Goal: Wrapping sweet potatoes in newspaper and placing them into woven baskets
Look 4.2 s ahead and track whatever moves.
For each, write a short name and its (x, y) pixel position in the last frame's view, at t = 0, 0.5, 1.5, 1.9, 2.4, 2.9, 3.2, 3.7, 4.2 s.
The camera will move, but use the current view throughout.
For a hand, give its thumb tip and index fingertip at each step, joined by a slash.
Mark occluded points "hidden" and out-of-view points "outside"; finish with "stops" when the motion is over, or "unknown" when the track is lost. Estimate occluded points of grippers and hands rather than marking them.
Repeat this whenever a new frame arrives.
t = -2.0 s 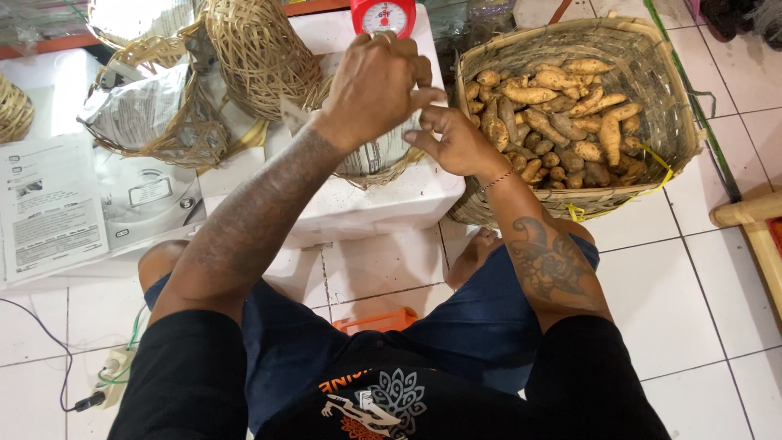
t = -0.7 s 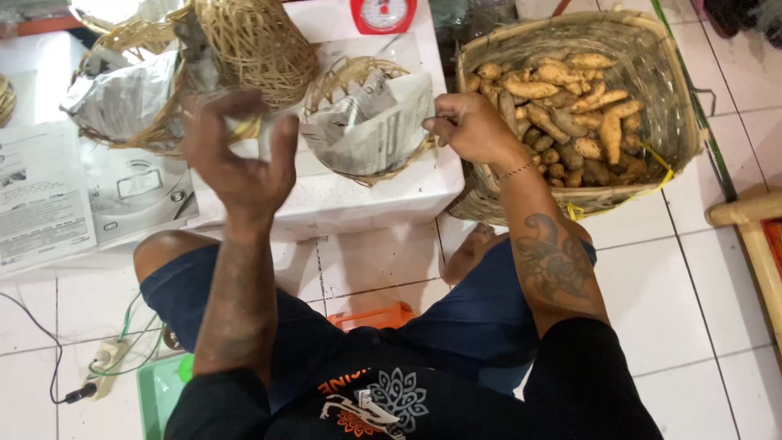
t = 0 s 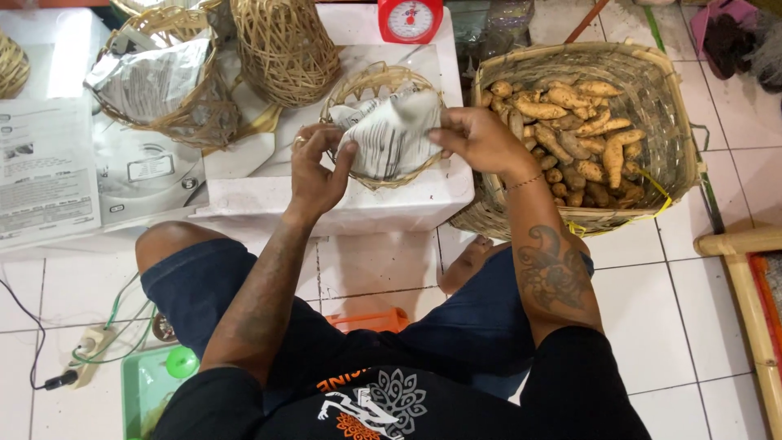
left hand: (355, 145)/(348, 138) (350, 122)/(338, 126) (352, 124)/(364, 108) (356, 131)/(367, 98) (359, 124)/(361, 94) (335, 134)/(345, 118) (342, 150)/(347, 122) (346, 153)/(345, 114) (351, 148)/(342, 108)
right hand: (428, 133)/(432, 142) (433, 122)/(444, 134) (396, 126)/(405, 99) (383, 112)/(408, 96) (379, 107)/(404, 96) (389, 139)/(406, 105) (419, 167)/(412, 107) (415, 161)/(411, 107) (413, 163)/(421, 102)

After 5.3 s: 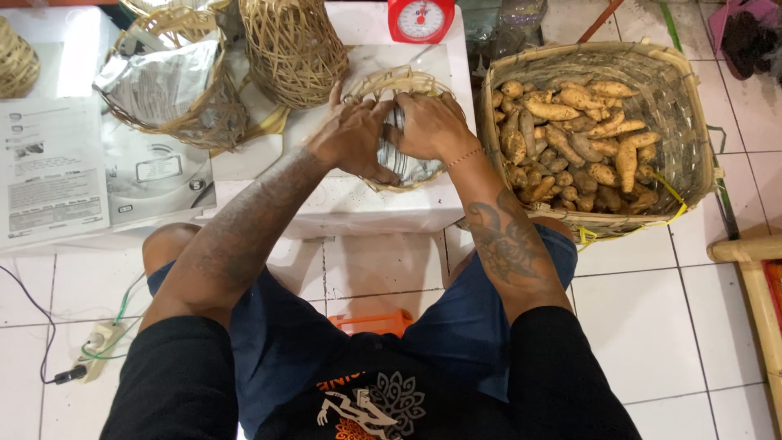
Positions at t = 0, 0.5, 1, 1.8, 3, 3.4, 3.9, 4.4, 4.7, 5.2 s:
small woven bamboo basket: (403, 128) (403, 128) (399, 131) (306, 107) (291, 102) stops
printed newspaper sheet: (398, 144) (401, 139) (397, 140) (306, 112) (288, 102) stops
sweet potato: hidden hidden hidden hidden hidden hidden (514, 144) (514, 144) (514, 144) (511, 126)
left hand: (406, 185)/(394, 99) (403, 181)/(396, 96) (380, 177)/(333, 163) (297, 163)/(312, 170) (322, 183)/(260, 160) (405, 249)/(416, 222) (417, 230)/(422, 212) (418, 219)/(423, 209) stops
right hand: (387, 129)/(393, 104) (405, 119)/(411, 91) (434, 114)/(443, 111) (361, 93)/(356, 75) (511, 47)/(513, 45) (625, 101)/(622, 94) (541, 164)/(547, 168) (520, 162)/(532, 170) (515, 163)/(525, 155) (515, 136)/(514, 147)

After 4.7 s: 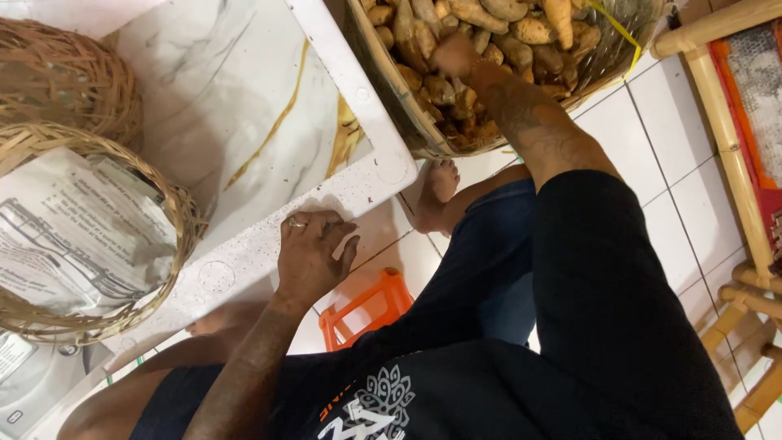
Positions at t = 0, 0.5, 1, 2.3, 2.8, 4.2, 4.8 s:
sweet potato: (411, 43) (404, 33) outside (244, 198) (249, 194) (259, 183) (257, 188)
left hand: (356, 239)/(353, 224) (355, 242)/(353, 228) (353, 248)/(353, 226) (299, 228)/(266, 209) (304, 225)/(268, 191) (308, 211)/(258, 167) (306, 214)/(262, 162)
right hand: (427, 66)/(435, 49) (415, 47)/(419, 60) (359, 12)/outside (197, 218)/(184, 197) (189, 201)/(155, 167) (215, 157)/(224, 160) (222, 188)/(202, 162)

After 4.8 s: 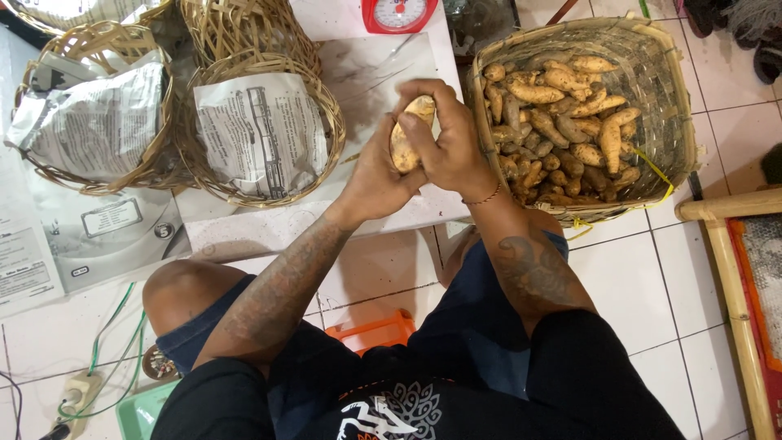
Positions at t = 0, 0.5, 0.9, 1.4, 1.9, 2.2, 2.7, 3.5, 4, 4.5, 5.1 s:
sweet potato: (412, 133) (419, 130) (418, 133) (414, 139) (416, 141) (416, 139) (428, 136) (423, 138) (421, 131) (412, 130) (418, 135)
left hand: (429, 167)/(418, 122) (433, 164)/(416, 112) (432, 167)/(416, 113) (408, 144)/(411, 103) (399, 122)/(428, 148) (426, 140)/(427, 121) (408, 131)/(429, 164) (403, 126)/(421, 170) (399, 123)/(414, 117) (391, 119)/(416, 111) (398, 123)/(422, 161)
right hand: (415, 109)/(402, 96) (422, 100)/(416, 99) (439, 95)/(421, 97) (427, 100)/(407, 107) (430, 111)/(404, 97) (431, 102)/(411, 104) (439, 99)/(408, 89) (436, 97)/(416, 67) (423, 117)/(422, 62) (426, 105)/(404, 71) (439, 99)/(417, 84)

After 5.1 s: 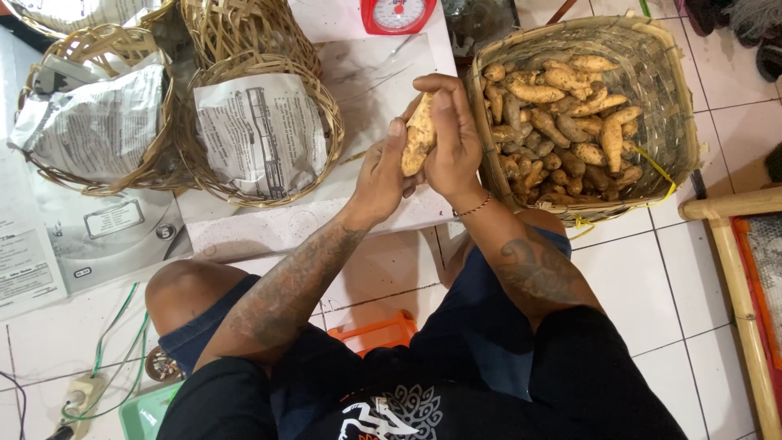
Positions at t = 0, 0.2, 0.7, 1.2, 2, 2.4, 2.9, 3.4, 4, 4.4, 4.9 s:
sweet potato: (418, 134) (415, 128) (412, 138) (415, 143) (416, 140) (408, 148) (409, 142) (404, 144) (419, 143) (422, 143) (429, 126)
left hand: (398, 122)/(422, 160) (389, 119)/(422, 156) (382, 120)/(425, 121) (389, 125)/(427, 143) (393, 114)/(431, 132) (402, 123)/(421, 144) (398, 126)/(421, 124) (382, 118)/(417, 121) (421, 157)/(417, 122) (431, 168)/(417, 124) (435, 153)/(406, 99)
right hand: (438, 98)/(416, 84) (416, 118)/(413, 70) (418, 114)/(407, 97) (432, 99)/(412, 105) (434, 102)/(434, 53) (419, 112)/(401, 78) (418, 123)/(406, 76) (408, 114)/(401, 84) (432, 102)/(411, 86) (442, 91)/(408, 96) (464, 75)/(431, 71)

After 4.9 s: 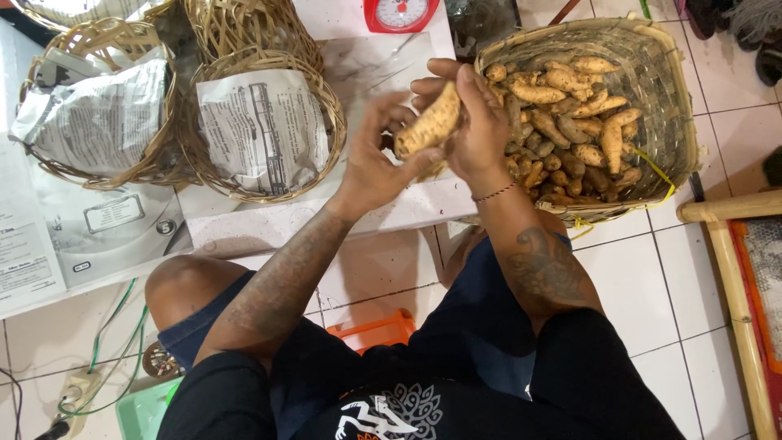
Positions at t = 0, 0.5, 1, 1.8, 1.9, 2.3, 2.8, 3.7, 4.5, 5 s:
sweet potato: (429, 123) (388, 121) (383, 120) (385, 109) (378, 110) (376, 103) (371, 108) (407, 126) (421, 139) (420, 151)
left hand: (434, 150)/(406, 96) (397, 115)/(360, 46) (392, 112)/(387, 64) (397, 126)/(381, 57) (390, 109)/(383, 63) (398, 111)/(378, 68) (386, 103)/(379, 79) (420, 140)/(406, 71) (422, 173)/(401, 152) (422, 188)/(413, 166)
right hand: (464, 73)/(431, 69) (394, 165)/(394, 164) (385, 168)/(390, 164) (393, 159)/(386, 149) (395, 164)/(377, 148) (392, 142)/(383, 133) (378, 151)/(378, 138) (390, 139)/(399, 92) (405, 116)/(412, 100) (417, 108)/(421, 98)

